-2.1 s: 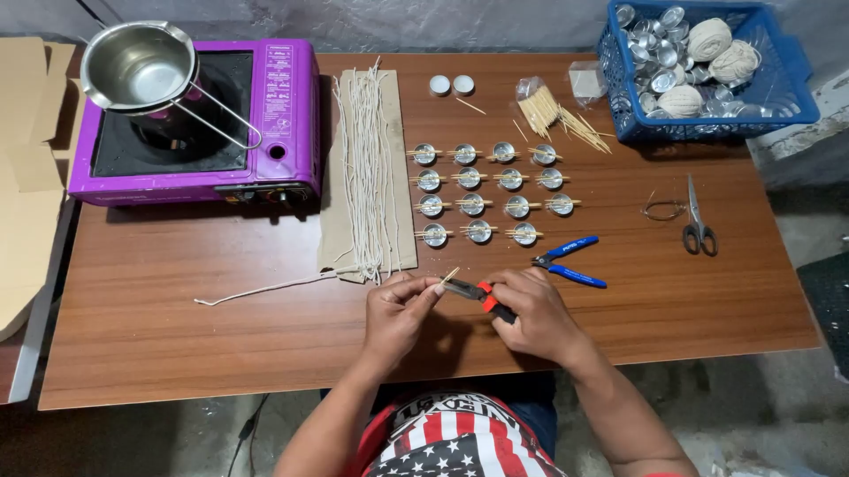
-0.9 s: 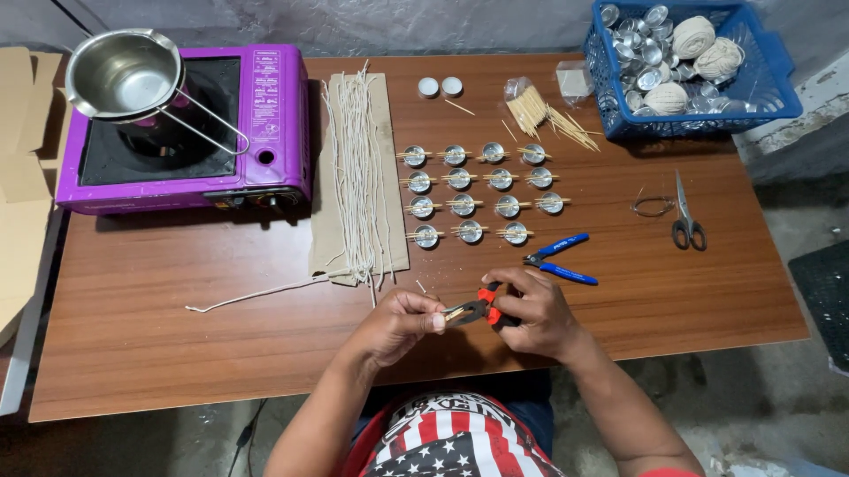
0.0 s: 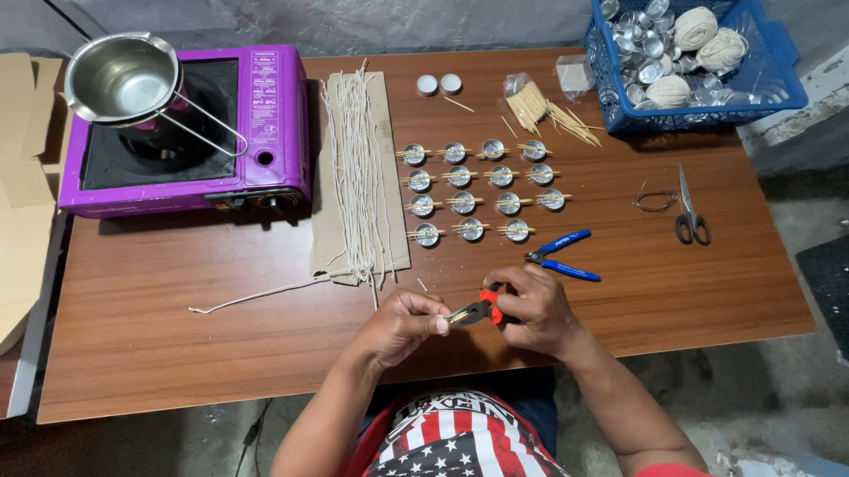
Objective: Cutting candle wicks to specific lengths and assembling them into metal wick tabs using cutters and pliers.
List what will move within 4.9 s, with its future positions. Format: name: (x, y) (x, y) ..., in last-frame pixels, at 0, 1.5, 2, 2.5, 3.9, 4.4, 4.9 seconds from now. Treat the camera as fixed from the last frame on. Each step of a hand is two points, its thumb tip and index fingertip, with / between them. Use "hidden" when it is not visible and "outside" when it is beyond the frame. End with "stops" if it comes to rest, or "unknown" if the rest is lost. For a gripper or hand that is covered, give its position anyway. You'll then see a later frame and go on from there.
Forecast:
wooden toothpick wick holder: (454, 318) (454, 319) (445, 290) (442, 283) (454, 320) stops
left hand: (452, 327)/(453, 320) (452, 329)/(454, 319) (446, 299)/(444, 292) (441, 294)/(441, 287) (451, 328)/(452, 324) stops
right hand: (489, 305)/(508, 313) (491, 305)/(503, 314) (492, 320)/(494, 315) (483, 321)/(487, 316) (492, 309)/(501, 315) stops

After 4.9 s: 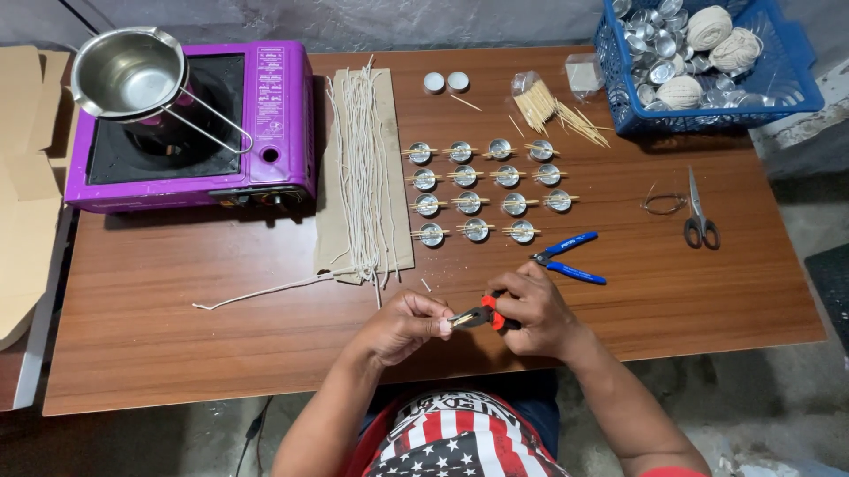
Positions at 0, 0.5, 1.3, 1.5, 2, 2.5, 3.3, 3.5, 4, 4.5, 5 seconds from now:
red and black needle-nose pliers: (492, 311) (517, 280) (642, 215) (643, 215) (592, 227) (478, 286) (467, 291) (467, 293) (483, 279) (647, 213) (650, 211)
wooden toothpick wick holder: (456, 321) (450, 290) (425, 260) (427, 262) (431, 256) (434, 252) (435, 260) (436, 261) (431, 258) (413, 261) (420, 265)
left hand: (455, 328)/(456, 323) (452, 307)/(455, 298) (418, 268)/(421, 257) (420, 267)/(425, 257) (429, 264)/(430, 262) (429, 261)/(428, 260) (435, 268)/(434, 268) (431, 270)/(433, 270) (429, 267)/(429, 268) (406, 268)/(408, 259) (406, 266)/(405, 251)
right hand: (491, 308)/(502, 316) (518, 291)/(528, 290) (631, 226)/(646, 231) (633, 226)/(645, 231) (589, 242)/(585, 270) (476, 304)/(485, 312) (467, 308)/(472, 305) (465, 309)/(469, 304) (484, 294)/(482, 288) (646, 218)/(654, 230) (651, 221)/(657, 225)

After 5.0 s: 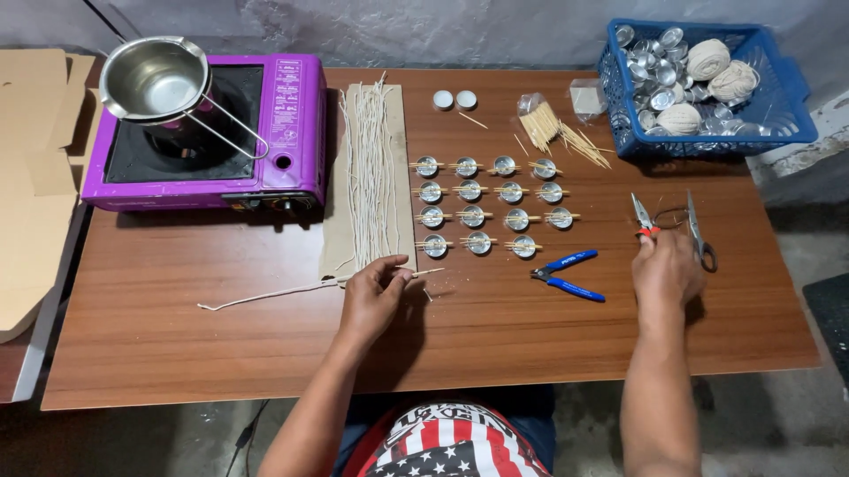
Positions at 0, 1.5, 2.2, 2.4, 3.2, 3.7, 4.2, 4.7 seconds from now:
wooden toothpick wick holder: (422, 273) (459, 276) (460, 268) (459, 271) (456, 275) (453, 289) (454, 300) (455, 302)
short white wick piece: (427, 295) (430, 296) (439, 265) (439, 267) (437, 274) (438, 291) (441, 302) (441, 305)
left hand: (408, 273)/(408, 259) (429, 294)/(426, 294) (435, 270)/(429, 254) (436, 273)/(429, 259) (439, 278)/(426, 264) (435, 297)/(419, 279) (434, 306)/(418, 289) (434, 310)/(421, 295)
right hand: (648, 240)/(654, 245) (465, 277)/(460, 271) (468, 274)/(465, 265) (465, 275)/(462, 267) (462, 279)/(457, 270) (460, 295)/(455, 286) (461, 306)/(456, 296) (463, 309)/(458, 300)

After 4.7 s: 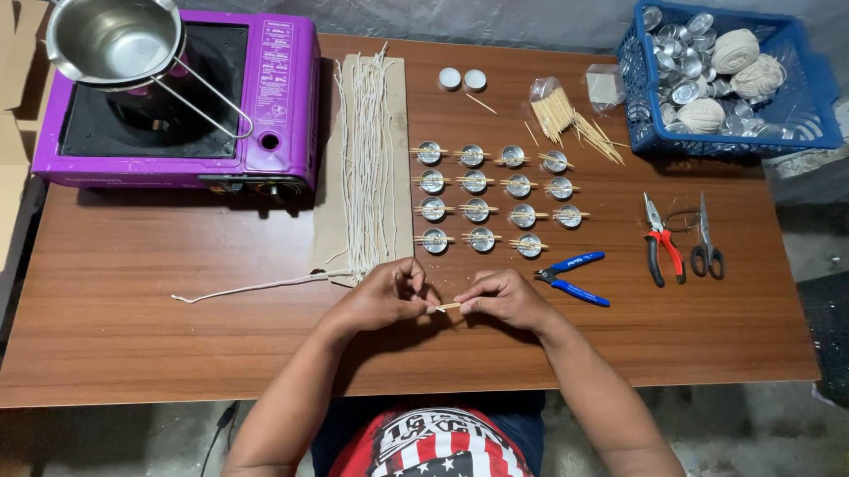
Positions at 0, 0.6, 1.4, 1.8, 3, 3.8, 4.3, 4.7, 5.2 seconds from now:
wooden toothpick wick holder: (455, 305) (452, 313) (452, 283) (449, 284) (448, 293) (448, 290) stops
short white wick piece: (440, 309) (443, 317) (440, 283) (436, 285) (441, 297) (444, 290) stops
left hand: (432, 314)/(419, 297) (436, 320)/(426, 301) (433, 289)/(434, 283) (432, 290)/(429, 284) (441, 299)/(433, 296) (441, 296)/(432, 290) stops
right hand: (462, 311)/(457, 301) (459, 317)/(455, 309) (458, 285)/(456, 273) (461, 288)/(459, 285) (456, 295)/(456, 293) (455, 291)/(452, 287) stops

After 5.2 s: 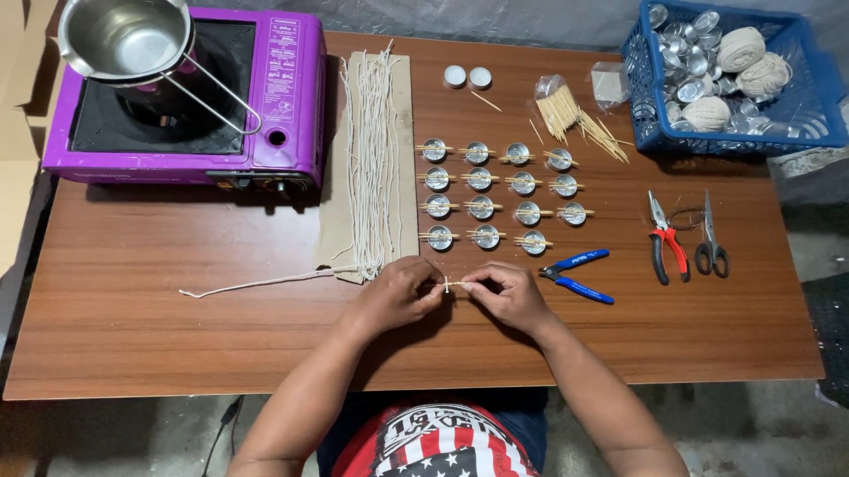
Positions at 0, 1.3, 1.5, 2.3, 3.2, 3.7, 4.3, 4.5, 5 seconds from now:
wooden toothpick wick holder: (452, 282) (452, 283) (451, 280) (452, 282) (426, 257) (417, 246) stops
short white wick piece: (446, 284) (446, 284) (445, 282) (448, 282) (423, 260) hidden hidden hidden hidden
blue-handled flush cutters: (572, 274) (572, 274) (572, 274) (572, 274) (614, 273) (645, 275) stops
left hand: (442, 291)/(436, 286) (443, 291)/(435, 289) (443, 286)/(436, 284) (446, 285)/(445, 282) (401, 265)/(413, 259) (396, 262)/(406, 247) (398, 260)/(403, 243) (400, 259)/(402, 244) (400, 254)/(405, 250)
right hand: (465, 284)/(463, 281) (464, 284)/(462, 280) (463, 282)/(462, 276) (462, 284)/(460, 279) (610, 271)/(603, 259) (667, 191)/(664, 188) (672, 114)/(674, 92) (669, 111)/(668, 94) (668, 107)/(665, 102)

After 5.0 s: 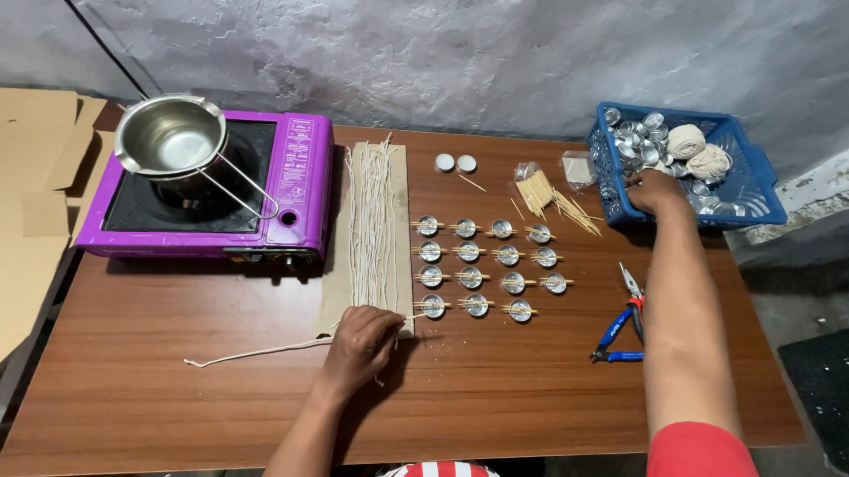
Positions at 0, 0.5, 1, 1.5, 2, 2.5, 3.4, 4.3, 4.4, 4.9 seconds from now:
wooden toothpick wick holder: (409, 317) (406, 320) (409, 321) (413, 323) (429, 333) (447, 345) (477, 333) (559, 310) stops
short white wick piece: hidden hidden hidden hidden (429, 334) (446, 345) (476, 333) (558, 310) stops
aluminium tealight cup: hidden (654, 177) (578, 294) (561, 313) stops
left hand: (396, 326)/(400, 322) (394, 327)/(400, 322) (395, 332)/(401, 326) (396, 334)/(403, 330) (417, 341)/(419, 331) (426, 350)/(430, 346) (397, 349)/(400, 342) (375, 344)/(374, 343) stops
right hand: (628, 192)/(626, 188) (634, 185)/(653, 166) (573, 316)/(587, 289) (551, 329)/(568, 307) (554, 322)/(568, 304) (465, 349)/(461, 338) (497, 336)/(492, 331) (577, 313)/(573, 310) (577, 313)/(574, 308) (551, 327)/(561, 302)

